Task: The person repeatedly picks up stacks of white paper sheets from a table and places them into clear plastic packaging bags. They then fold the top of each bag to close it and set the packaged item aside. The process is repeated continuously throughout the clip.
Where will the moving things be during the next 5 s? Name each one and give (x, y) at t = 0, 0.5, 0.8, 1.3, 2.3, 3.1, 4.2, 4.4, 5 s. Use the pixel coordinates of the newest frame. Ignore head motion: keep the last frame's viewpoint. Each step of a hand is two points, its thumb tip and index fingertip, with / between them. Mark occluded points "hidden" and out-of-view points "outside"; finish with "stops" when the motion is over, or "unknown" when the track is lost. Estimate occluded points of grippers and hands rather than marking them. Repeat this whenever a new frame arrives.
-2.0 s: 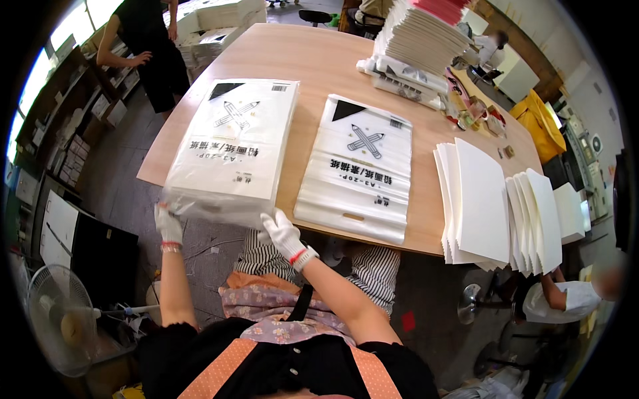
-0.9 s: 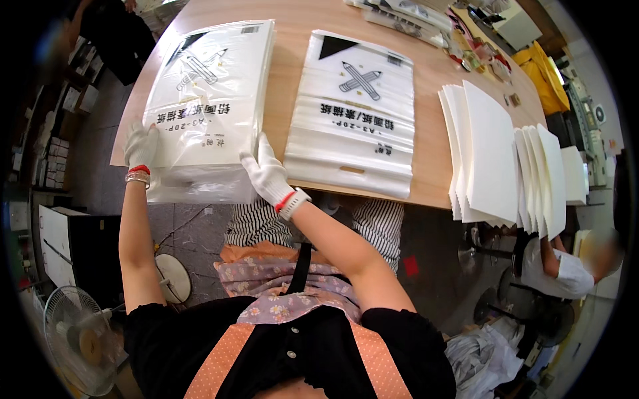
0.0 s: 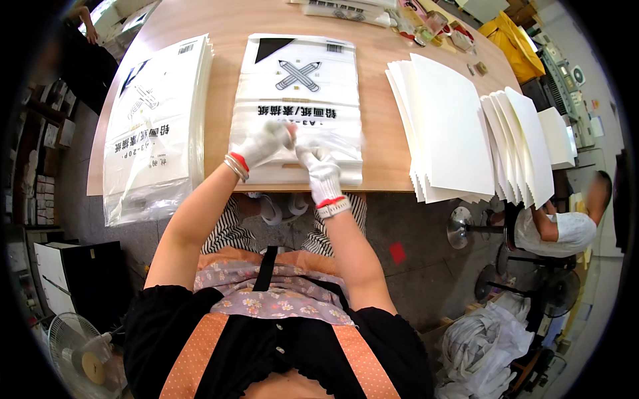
clear printed plastic bag: (298, 105) (306, 102) (297, 108) (297, 114) (288, 106) (313, 119) (288, 103) (292, 107) (285, 206)
stack of white paper sheets: (452, 125) (452, 125) (452, 125) (455, 124) (435, 193) (424, 189) (306, 175) (308, 172) (284, 215)
left hand: (291, 126)/(290, 135) (304, 81)/(306, 56) (267, 97)/(259, 65) (350, 202)/(353, 193) (339, 104)/(331, 87) (339, 105)/(345, 107) (333, 197)/(342, 178) (250, 152)/(266, 138) (241, 281)/(241, 270)
right hand: (300, 152)/(304, 155) (287, 147)/(298, 128) (380, 172)/(387, 157) (447, 154)/(456, 151) (403, 240)/(414, 223) (400, 257)/(404, 249) (362, 169)/(379, 158) (370, 154)/(375, 145) (347, 283)/(343, 272)

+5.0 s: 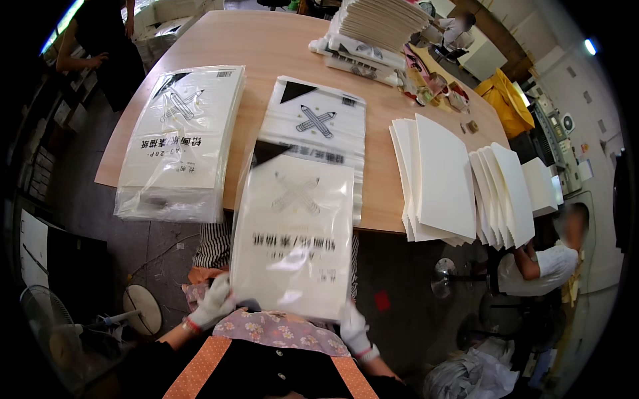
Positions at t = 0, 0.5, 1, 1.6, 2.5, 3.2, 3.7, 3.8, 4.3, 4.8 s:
clear printed plastic bag: (296, 231) (300, 207) (185, 116) (181, 139) stops
stack of white paper sheets: (296, 237) (300, 207) (185, 113) (181, 134) stops
clear printed plastic bag: (315, 135) (315, 135) (315, 135) (301, 149) (316, 147) (327, 153) (314, 151) stops
stack of white paper sheets: (445, 178) (445, 178) (445, 178) (445, 178) (445, 178) (446, 179) (425, 206) (400, 220) (389, 217) (350, 217)
left hand: (241, 295)/(242, 285) (251, 273)/(252, 272) (126, 182)/(125, 182) (289, 219)/(292, 210) (314, 137)/(317, 131) (301, 160)/(304, 133) (379, 215)/(384, 224) (363, 231)/(367, 225) (352, 245)/(359, 210) (344, 149)/(355, 133)
right hand: (341, 309)/(337, 300) (375, 280)/(369, 276) (230, 198)/(225, 195) (302, 250)/(299, 247) (319, 186)/(326, 181) (419, 218)/(443, 201) (400, 245)/(402, 234) (386, 273)/(381, 257) (380, 245)/(378, 232) (364, 260)/(366, 253)

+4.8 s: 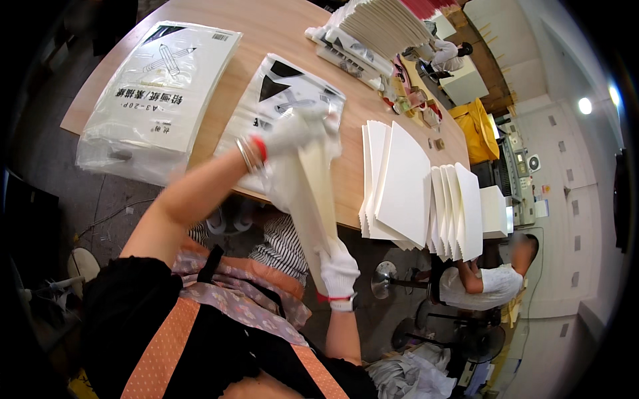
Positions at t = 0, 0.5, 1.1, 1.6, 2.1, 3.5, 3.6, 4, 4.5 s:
clear printed plastic bag: (295, 130) (294, 149) (261, 228) (291, 189) (161, 91) stops
stack of white paper sheets: (315, 204) (278, 198) (262, 227) (291, 189) (164, 85) stops
clear printed plastic bag: hidden hidden (287, 118) (287, 118) (287, 118) (297, 128) (298, 128) (300, 129) (292, 132)
stack of white paper sheets: (404, 185) (404, 185) (404, 185) (404, 185) (404, 185) (404, 185) (404, 185) (404, 185) (415, 191)
left hand: (327, 136)/(339, 124) (282, 204)/(292, 195) (193, 287)/(201, 281) (247, 243)/(252, 243) (92, 126)/(95, 124) (296, 105)/(298, 103) (303, 107)/(305, 105) (305, 113)/(315, 91) (305, 200)/(316, 194)
right hand: (322, 249)/(325, 242) (325, 207)/(339, 196) (283, 307)/(298, 288) (329, 260)/(334, 252) (185, 162)/(181, 156) (295, 163)/(313, 155) (291, 153)/(306, 142) (311, 194)/(312, 184) (391, 203)/(401, 198)

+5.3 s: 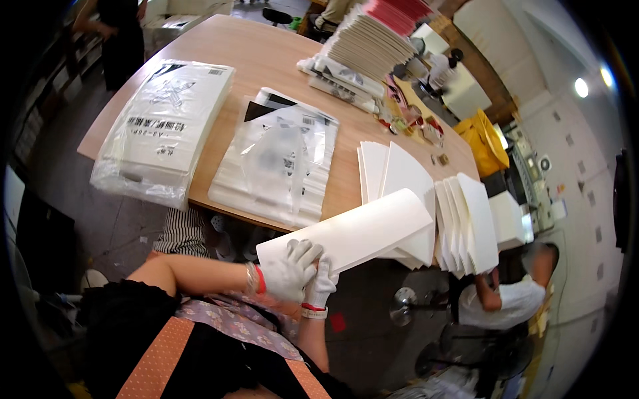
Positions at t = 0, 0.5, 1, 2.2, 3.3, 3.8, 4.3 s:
clear printed plastic bag: (280, 160) (278, 142) (290, 172) (263, 211) (164, 128) (162, 123) (163, 122)
stack of white paper sheets: (349, 234) (315, 209) (275, 229) (261, 211) (166, 122) stops
left hand: (305, 279)/(319, 248) (298, 136)/(304, 133) (283, 232)/(294, 224) (205, 259)/(208, 257) (95, 153)/(95, 150) (127, 132)/(122, 124) (222, 230)/(225, 223)
right hand: (329, 260)/(330, 250) (327, 265)/(329, 259) (320, 221)/(336, 211) (324, 289)/(324, 280) (203, 178)/(212, 173) (171, 168)/(186, 149) (229, 263)/(230, 256)

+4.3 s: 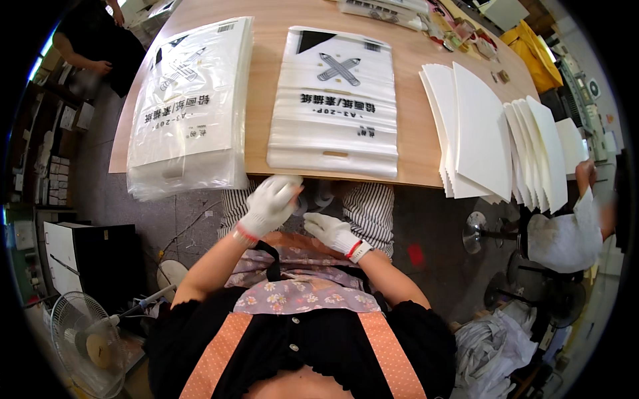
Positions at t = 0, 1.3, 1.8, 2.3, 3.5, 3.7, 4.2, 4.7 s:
clear printed plastic bag: (335, 100) (362, 90) (354, 100) (354, 100) (352, 86) (391, 115) (359, 108) (333, 199)
stack of white paper sheets: (482, 130) (482, 130) (485, 136) (446, 178) (390, 181) (397, 158) (350, 170) (333, 200)
left hand: (294, 196)/(296, 188) (359, 66)/(361, 47) (344, 119)/(353, 103) (392, 183)/(396, 183) (398, 99)/(403, 91) (435, 202)/(436, 189) (303, 135)/(302, 127) (269, 265)/(268, 261)
right hand: (307, 227)/(306, 217) (328, 137)/(337, 123) (460, 159)/(484, 146) (433, 213)/(430, 208) (402, 214)/(405, 209) (400, 196)/(413, 188) (407, 161)/(419, 144) (373, 264)/(390, 241)

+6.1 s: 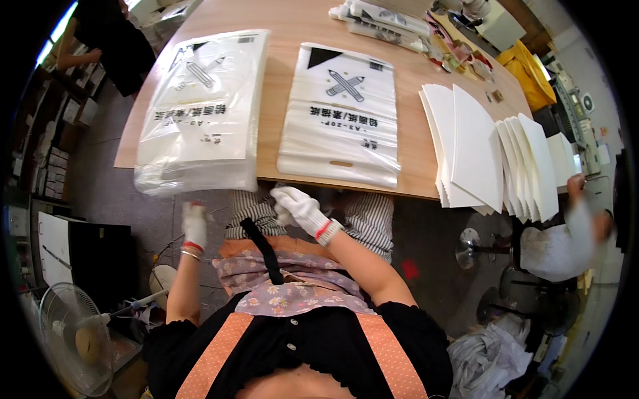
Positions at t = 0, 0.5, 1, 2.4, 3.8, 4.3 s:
clear printed plastic bag: (341, 114) (350, 114) (353, 114) (364, 99) (352, 120) (339, 107)
stack of white paper sheets: (477, 148) (477, 148) (477, 148) (477, 148) (418, 185) (383, 185)
left hand: (207, 203)/(207, 202) (337, 156)/(334, 152) (342, 152)/(339, 150) (383, 96)/(389, 84) (390, 249)/(399, 219) (383, 139)/(380, 122)
right hand: (284, 192)/(279, 194) (356, 221)/(350, 216) (346, 220)/(341, 217) (351, 139)/(356, 124) (421, 218)/(415, 207) (402, 216)/(403, 206)

